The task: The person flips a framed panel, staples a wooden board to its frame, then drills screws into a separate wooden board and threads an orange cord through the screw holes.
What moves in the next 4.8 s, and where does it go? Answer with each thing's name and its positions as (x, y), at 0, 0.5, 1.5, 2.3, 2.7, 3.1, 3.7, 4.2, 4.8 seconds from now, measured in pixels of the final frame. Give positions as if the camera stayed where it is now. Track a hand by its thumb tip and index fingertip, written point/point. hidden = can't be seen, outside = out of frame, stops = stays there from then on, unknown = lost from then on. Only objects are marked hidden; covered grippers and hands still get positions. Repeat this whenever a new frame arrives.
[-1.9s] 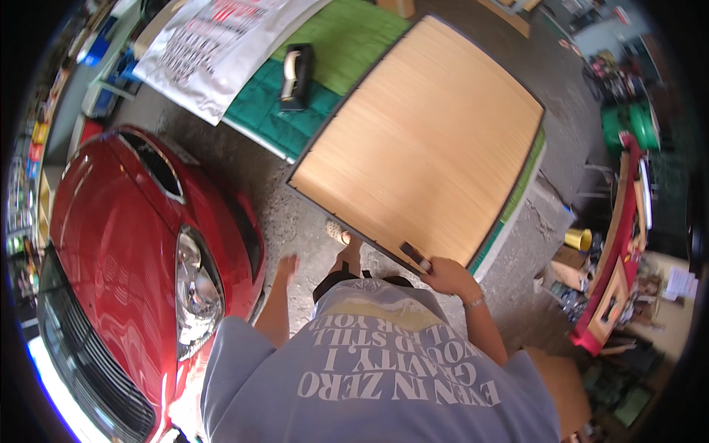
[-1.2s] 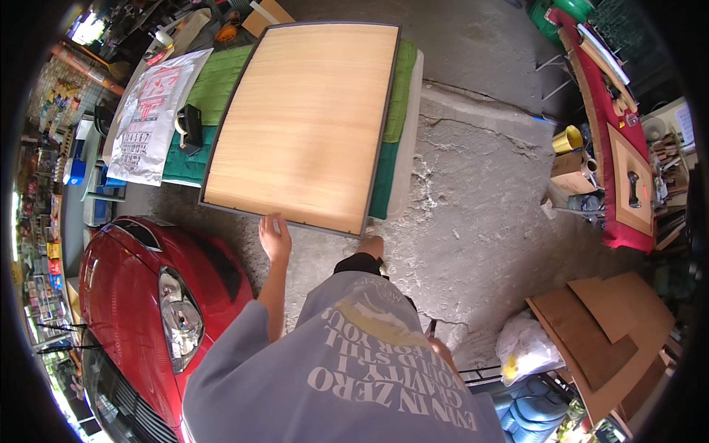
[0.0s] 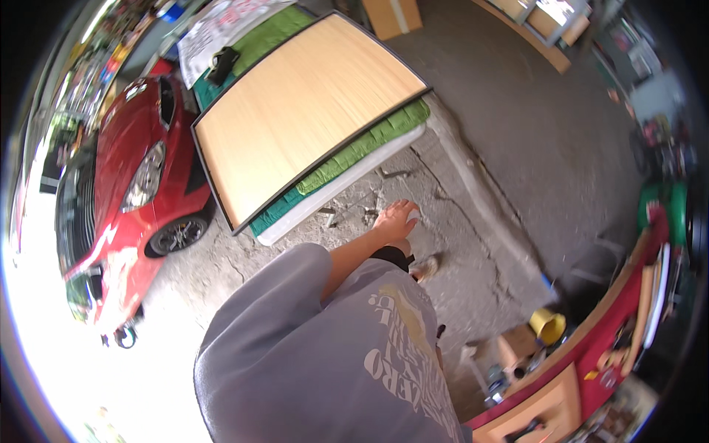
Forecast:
dark red staple gun: (440, 333) (540, 259) (416, 77) (393, 81) (392, 95) (389, 93) (360, 112) (327, 126) (318, 133)
left hand: (414, 222)/(416, 210) (417, 116)/(409, 98) (425, 108)/(411, 102) (401, 120)/(386, 116) (398, 124)/(385, 118) (397, 122)/(383, 117) (366, 143)/(354, 138) (341, 156)/(325, 151) (340, 157)/(324, 153)
right hand: (429, 339)/(430, 342) (532, 267)/(533, 269) (412, 60)/(407, 65) (390, 64)/(385, 72) (387, 77)/(382, 83) (383, 77)/(377, 85) (353, 95)/(350, 100) (322, 108)/(319, 116) (307, 118)/(306, 128)

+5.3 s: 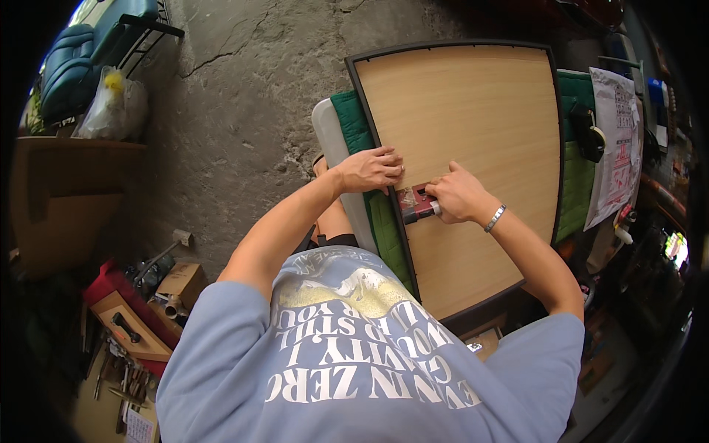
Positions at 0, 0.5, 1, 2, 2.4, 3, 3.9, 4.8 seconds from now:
dark red staple gun: (418, 203) (419, 159) (410, 154) (411, 88) (420, 280) hidden hidden (507, 311)
left hand: (385, 187)/(397, 176) (375, 162)/(392, 137) (371, 157)/(391, 138) (333, 71)/(355, 92) (207, 90)/(207, 100) (419, 223)/(421, 223) (443, 343)/(443, 341) (463, 285)/(459, 283)
right hand: (447, 206)/(442, 199) (445, 166)/(441, 155) (439, 156)/(434, 148) (429, 104)/(423, 90) (405, 300)/(414, 299) (249, 304)/(243, 302) (329, 420)/(325, 420) (502, 322)/(502, 321)

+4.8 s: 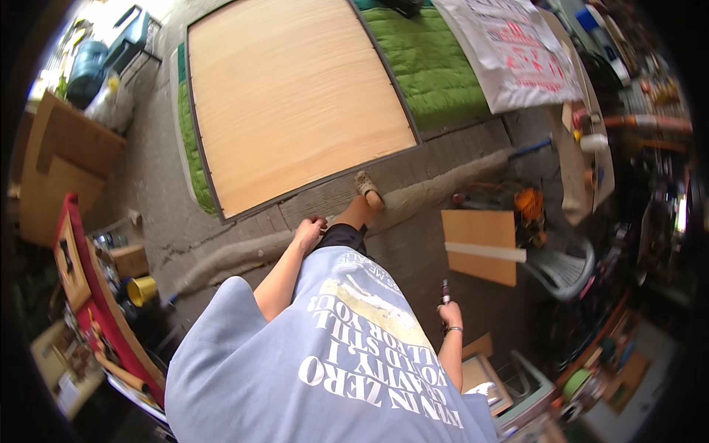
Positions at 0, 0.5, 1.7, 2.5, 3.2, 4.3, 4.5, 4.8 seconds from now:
dark red staple gun: (445, 292) (452, 123) (383, 125) (340, 138) (316, 156) (232, 188) (234, 200) (238, 196)
left hand: (324, 217)/(326, 222) (363, 184)/(370, 183) (364, 166)/(366, 154) (326, 178)/(328, 158) (299, 188)/(300, 167) (250, 210)/(257, 198) (235, 214)/(252, 207) (255, 207)/(264, 193)
right hand: (439, 308)/(442, 309) (478, 137)/(463, 121) (382, 106)/(375, 113) (338, 113)/(335, 120) (314, 128)/(311, 138) (235, 163)/(235, 174) (239, 177)/(241, 183) (243, 173)/(241, 176)

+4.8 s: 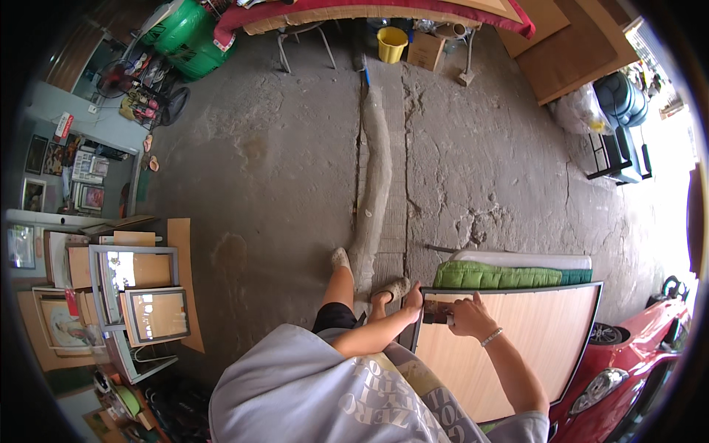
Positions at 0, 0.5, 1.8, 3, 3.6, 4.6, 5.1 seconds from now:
dark red staple gun: (438, 312) (484, 294) outside outside stops
left hand: (417, 277)/(425, 284) (327, 222)/(330, 232) (285, 79)/(291, 85) outside outside outside outside
right hand: (453, 322)/(451, 313) (485, 304)/(488, 301) (349, 6)/outside outside outside outside outside

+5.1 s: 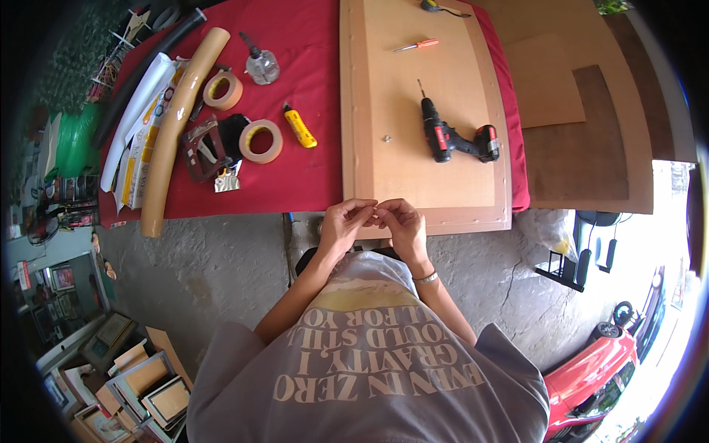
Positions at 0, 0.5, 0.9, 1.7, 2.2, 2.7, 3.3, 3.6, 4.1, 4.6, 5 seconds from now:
black and red cordless drill: (449, 137) (449, 137) (449, 137) (465, 270) (452, 278) (452, 266) (440, 253) stops
small metal hanger with screw: (376, 207) (429, 212) (419, 221) (402, 234) (406, 235) (405, 234) (404, 231) stops
left hand: (372, 207)/(374, 204) (422, 216)/(421, 212) (397, 239)/(396, 237) (400, 235)/(390, 238) (403, 236)/(394, 244) (404, 235)/(395, 243) (405, 219)/(405, 216) stops
right hand: (379, 209)/(378, 208) (428, 214)/(429, 213) (451, 148)/(448, 126) (459, 288)/(459, 283) (449, 298)/(453, 295) (450, 284)/(454, 278) (450, 268)/(449, 252) (450, 268)/(447, 248) (448, 265)/(452, 254) stops

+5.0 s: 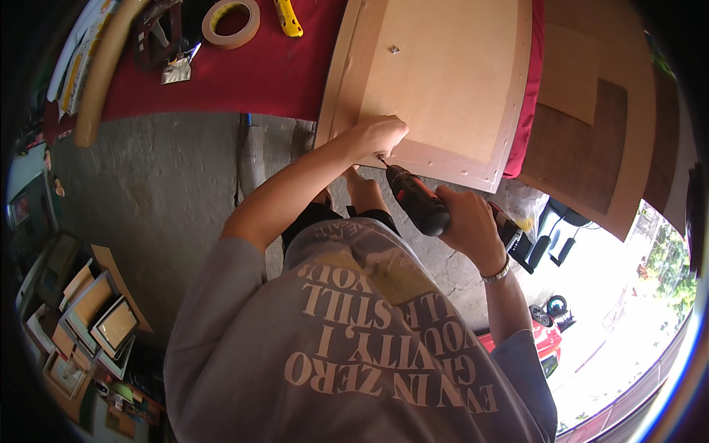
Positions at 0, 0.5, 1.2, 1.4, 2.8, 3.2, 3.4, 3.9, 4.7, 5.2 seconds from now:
black and red cordless drill: (424, 203) (475, 198) (456, 111) (449, 112) (492, 127) stops
wooden board with brown taped edges: (434, 64) (434, 64) (434, 64) (434, 64) (469, 37) (469, 12) (469, 12) (469, 12) (459, 44) (452, 60)
brown tape roll: (230, 22) (230, 22) (230, 22) (230, 22) (230, 22) (230, 22) (232, 23) outside outside outside
yellow utility knife: (288, 17) (288, 17) (288, 17) (288, 17) (288, 17) (288, 17) (288, 17) (248, 7) (228, 6) (228, 6)
small metal hanger with screw: (379, 156) (429, 171) stops
left hand: (382, 148)/(382, 144) (368, 156)/(354, 157) (373, 161)/(374, 156) (361, 159)/(363, 157) (366, 157)/(351, 163) (255, 35)/(242, 19) (244, 45)/(240, 29) (170, 8)/outside (373, 22)/(359, 21) (356, 65)/(341, 64)
right hand: (432, 215)/(441, 207) (480, 204)/(481, 181) (452, 131)/(468, 102) (445, 132)/(461, 104) (483, 171)/(478, 170) (468, 179)/(467, 182) (381, 125)/(386, 122) (239, 24)/(263, 15) (466, 161)/(460, 165) (461, 188)/(456, 190)

